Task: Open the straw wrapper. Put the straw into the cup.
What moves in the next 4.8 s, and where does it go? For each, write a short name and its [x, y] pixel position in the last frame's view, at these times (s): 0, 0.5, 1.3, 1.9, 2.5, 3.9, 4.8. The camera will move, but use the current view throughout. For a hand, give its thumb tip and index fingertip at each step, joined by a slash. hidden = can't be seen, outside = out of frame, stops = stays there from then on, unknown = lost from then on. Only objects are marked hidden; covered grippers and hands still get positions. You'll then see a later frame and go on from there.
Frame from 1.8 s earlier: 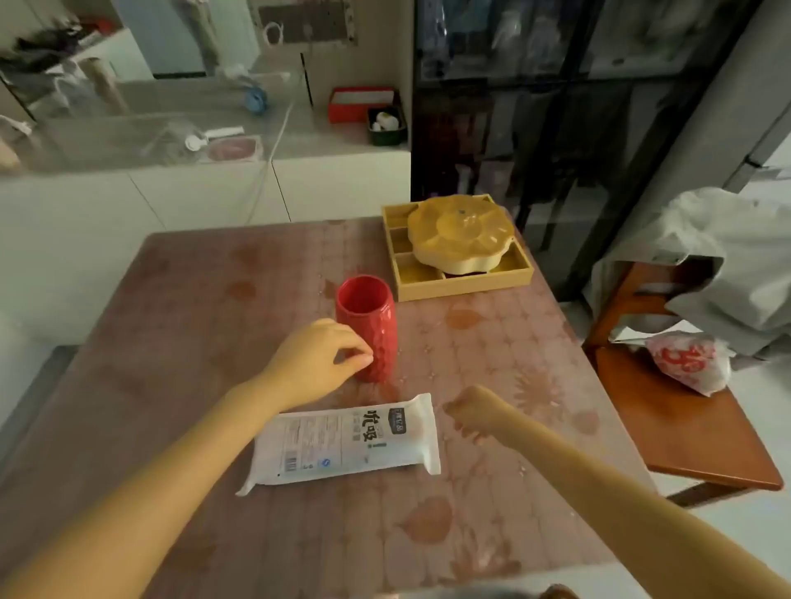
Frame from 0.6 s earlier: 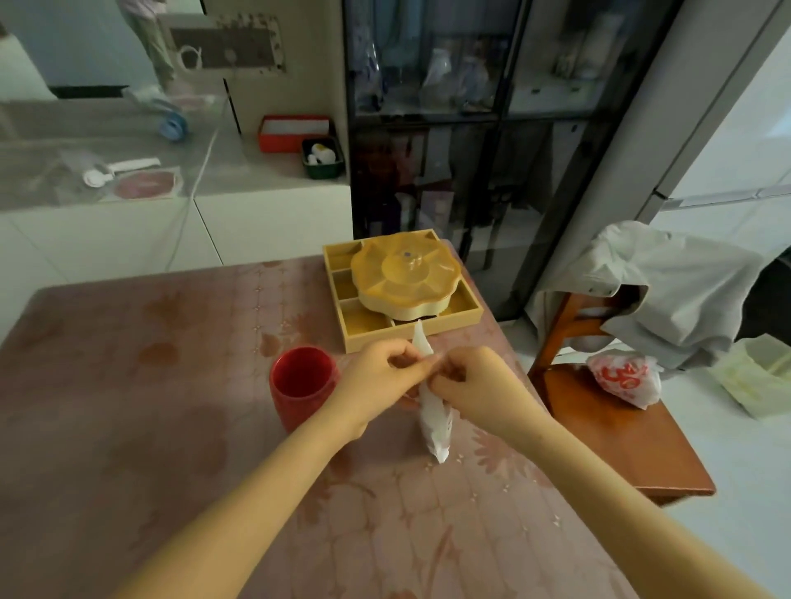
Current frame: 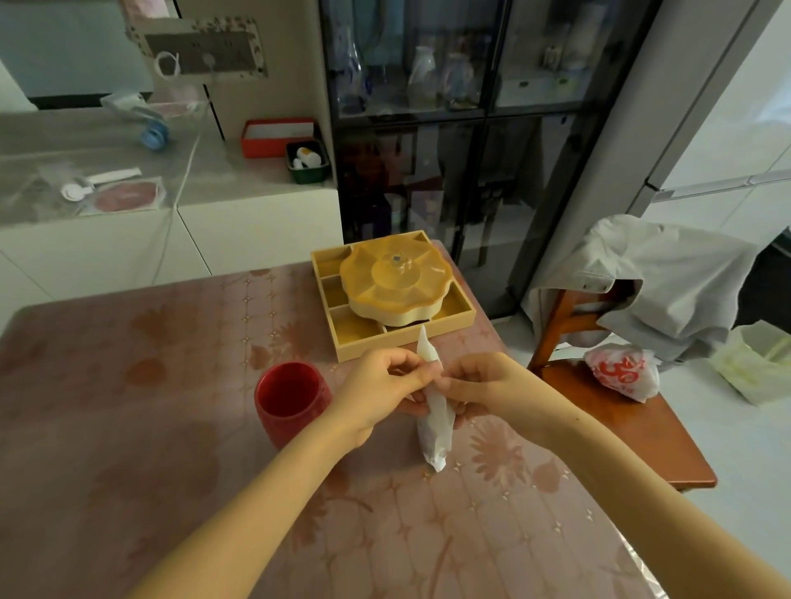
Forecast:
white plastic straw bag: [435, 408] [437, 406] [455, 399] [465, 380] [517, 256] [192, 346] [167, 250]
left hand: [442, 365]/[440, 376] [434, 370]/[436, 384] [433, 383]/[436, 397] [487, 437]/[446, 310] [522, 309]/[508, 201] [243, 366]/[255, 303] [289, 312]/[330, 261]
right hand: [428, 378]/[426, 388] [436, 380]/[437, 395] [489, 356]/[481, 375] [495, 350]/[492, 355] [555, 237]/[549, 247] [351, 390]/[346, 367] [291, 285]/[286, 277]

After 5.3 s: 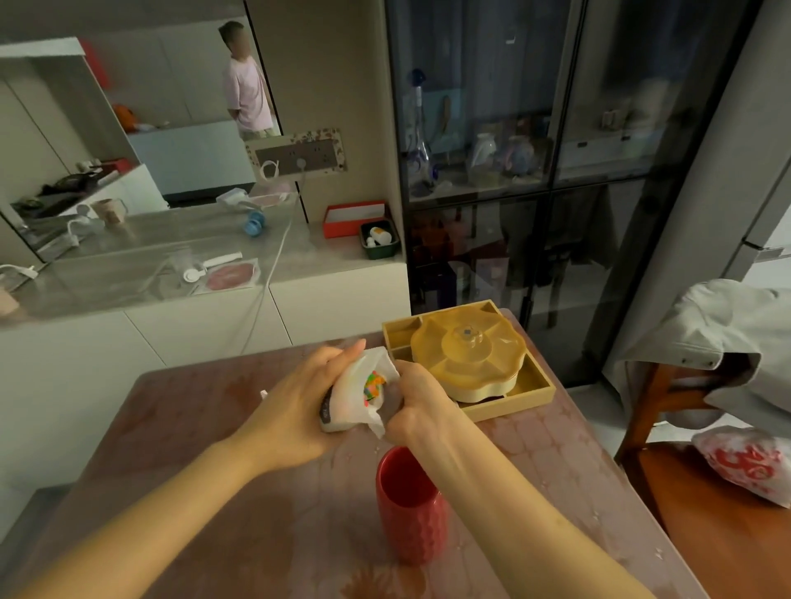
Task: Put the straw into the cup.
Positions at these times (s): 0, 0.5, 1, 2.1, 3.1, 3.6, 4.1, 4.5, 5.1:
white plastic straw bag: [346, 393] [231, 343] [217, 289] [290, 461] [288, 483] [273, 496] [216, 513] [220, 495] [263, 449]
bunch of green and orange straws: hidden hidden hidden [408, 374] [424, 370] [479, 341] [503, 360] [410, 457] [408, 499]
bunch of yellow, pink and green straws: hidden hidden hidden hidden hidden hidden [331, 393] [346, 393] [391, 361]
left hand: [361, 432]/[366, 332] [336, 378]/[425, 344] [341, 380]/[422, 356] [334, 470]/[361, 382] [343, 479]/[332, 401] [326, 488]/[313, 412] [270, 491]/[253, 416] [269, 482]/[260, 411] [301, 454]/[309, 377]
right hand: [372, 366]/[349, 371] [414, 359]/[369, 368] [391, 366]/[348, 373] [423, 349]/[412, 358] [443, 346]/[413, 358] [554, 278]/[529, 299] [552, 265]/[542, 306] [385, 423]/[392, 425] [432, 305]/[398, 314]

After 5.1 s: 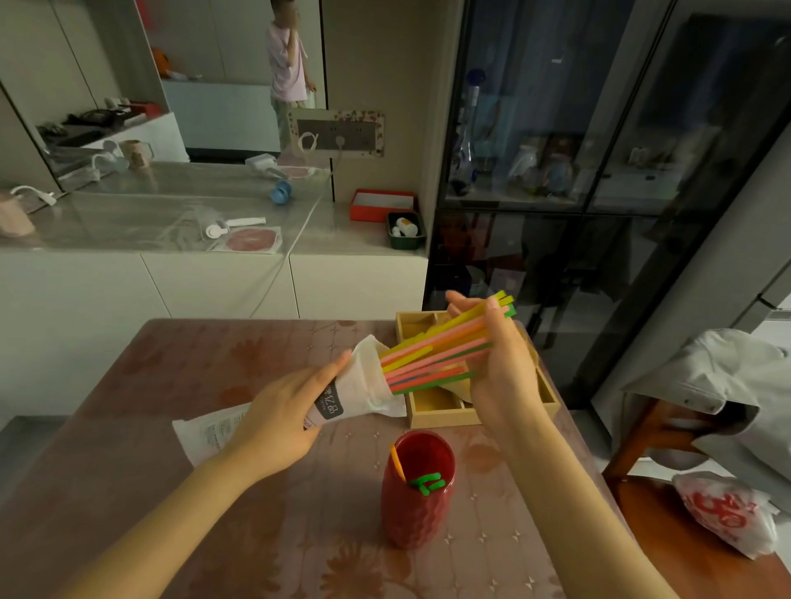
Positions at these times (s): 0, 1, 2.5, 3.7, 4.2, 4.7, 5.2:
white plastic straw bag: [290, 410] [291, 428] [279, 428] [278, 350] [308, 369] [263, 427] [236, 431]
bunch of yellow, pink and green straws: [433, 347] [542, 315] [454, 407] [426, 458] stops
bunch of orange, pink, blue and green straws: hidden [384, 347] [361, 336] [436, 352] [472, 347] [519, 349] [573, 352]
bunch of purple, yellow, blue and pink straws: hidden hidden hidden hidden hidden [398, 393] [372, 372]
left hand: [321, 422]/[348, 348] [335, 427]/[325, 352] [324, 415]/[299, 345] [299, 371]/[387, 318] [331, 393]/[409, 323] [298, 429]/[336, 357] [278, 433]/[297, 361]
right hand: [484, 299]/[450, 303] [661, 241]/[642, 271] [410, 369]/[429, 399] [468, 318]/[441, 327] [496, 321]/[466, 323] unknown

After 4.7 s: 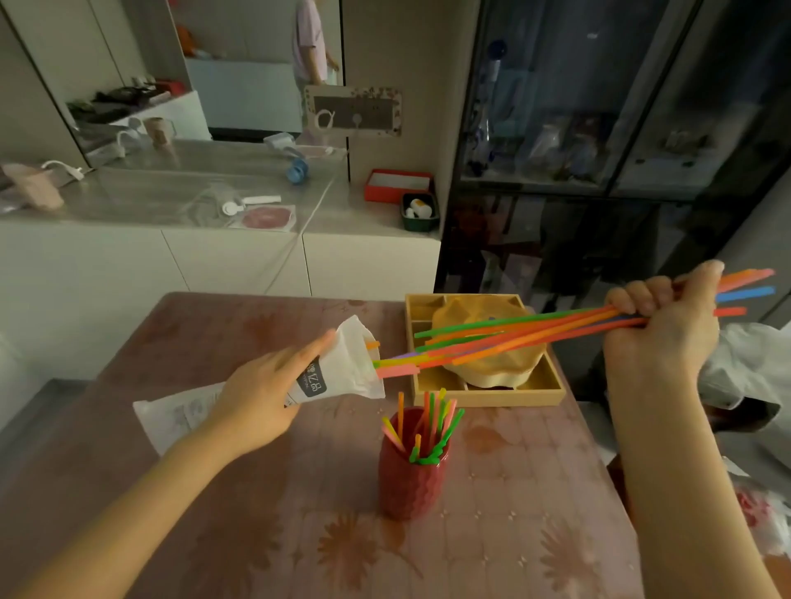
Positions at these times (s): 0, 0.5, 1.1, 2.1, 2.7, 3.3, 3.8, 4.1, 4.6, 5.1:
white plastic straw bag: [262, 393] [239, 397] [241, 396] [253, 387] [261, 387] [268, 370] [274, 279] [302, 305] [290, 360] [248, 388]
bunch of orange, pink, blue and green straws: [516, 329] [573, 333] [450, 319] [419, 314] [431, 383] [419, 428] stops
bunch of purple, yellow, blue and pink straws: [395, 368] [373, 347] [372, 344] [380, 339] [388, 339] [402, 332] [446, 326] [474, 314] [518, 322] [583, 319]
left hand: [298, 398]/[334, 329] [280, 402]/[298, 332] [276, 402]/[297, 328] [287, 393]/[302, 321] [296, 392]/[310, 319] [297, 383]/[326, 304] [304, 290]/[397, 255] [322, 316]/[412, 271] [317, 386]/[365, 306] [289, 396]/[301, 322]

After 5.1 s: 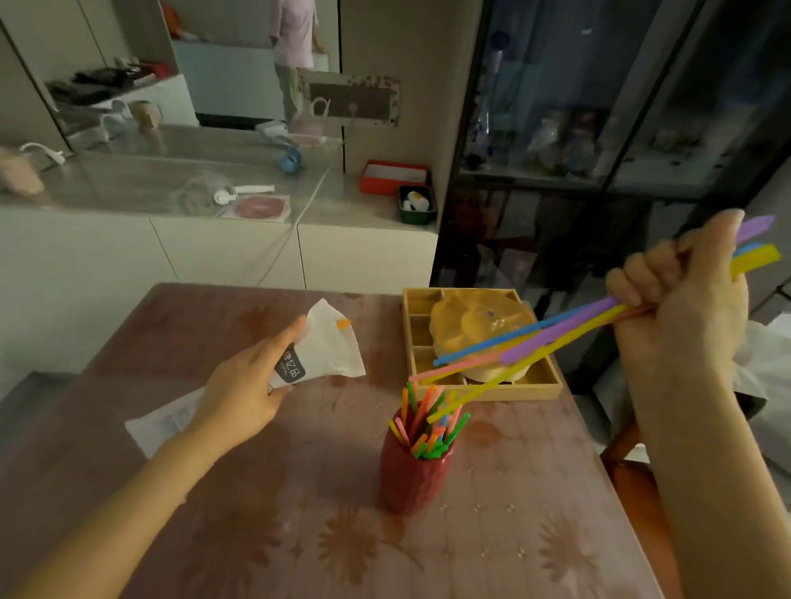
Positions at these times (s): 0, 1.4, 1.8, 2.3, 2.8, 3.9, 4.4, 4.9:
white plastic straw bag: [250, 383] [243, 384] [243, 384] [252, 386] [252, 384] [262, 383] [271, 381] [273, 372]
bunch of purple, yellow, blue and pink straws: [599, 315] [421, 300] [410, 293] [444, 318] [484, 321] [449, 350] [428, 384] [416, 418]
left hand: [290, 391]/[305, 315] [287, 387]/[292, 316] [286, 388]/[293, 319] [294, 389]/[302, 319] [296, 387]/[302, 317] [306, 387]/[316, 318] [305, 390]/[324, 319] [306, 381]/[330, 312]
right hand: [720, 208]/[682, 262] [410, 184]/[426, 227] [399, 182]/[417, 226] [445, 214]/[456, 264] [510, 222]/[512, 278] [445, 278]/[452, 327] [402, 361]/[407, 353] [420, 366]/[406, 337]

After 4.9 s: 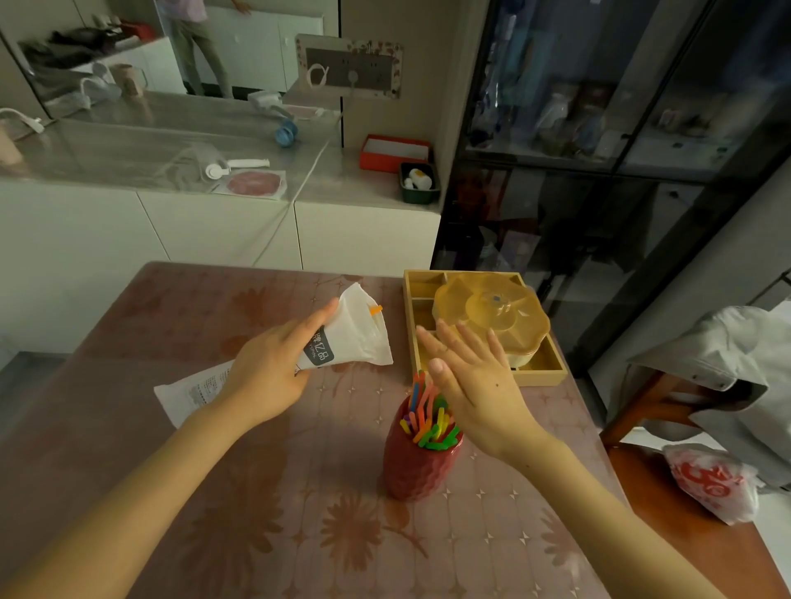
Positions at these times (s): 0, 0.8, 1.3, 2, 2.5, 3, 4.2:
white plastic straw bag: [274, 361] [278, 212] [278, 185] [305, 329] [270, 371] [257, 377] [252, 391]
bunch of pink, orange and green straws: hidden hidden [452, 330] [477, 318] [579, 328] [607, 271] [456, 368]
left hand: [309, 369]/[335, 298] [359, 277]/[469, 265] [374, 257]/[476, 255] [346, 337]/[410, 285] [319, 380]/[350, 310] [308, 376]/[314, 301] [300, 386]/[311, 313]
right hand: [432, 356]/[415, 325] [452, 284]/[393, 284] [472, 313]/[424, 307] [484, 296]/[440, 298] [687, 268]/[656, 294] [664, 176]/[629, 234] [426, 343]/[423, 358]

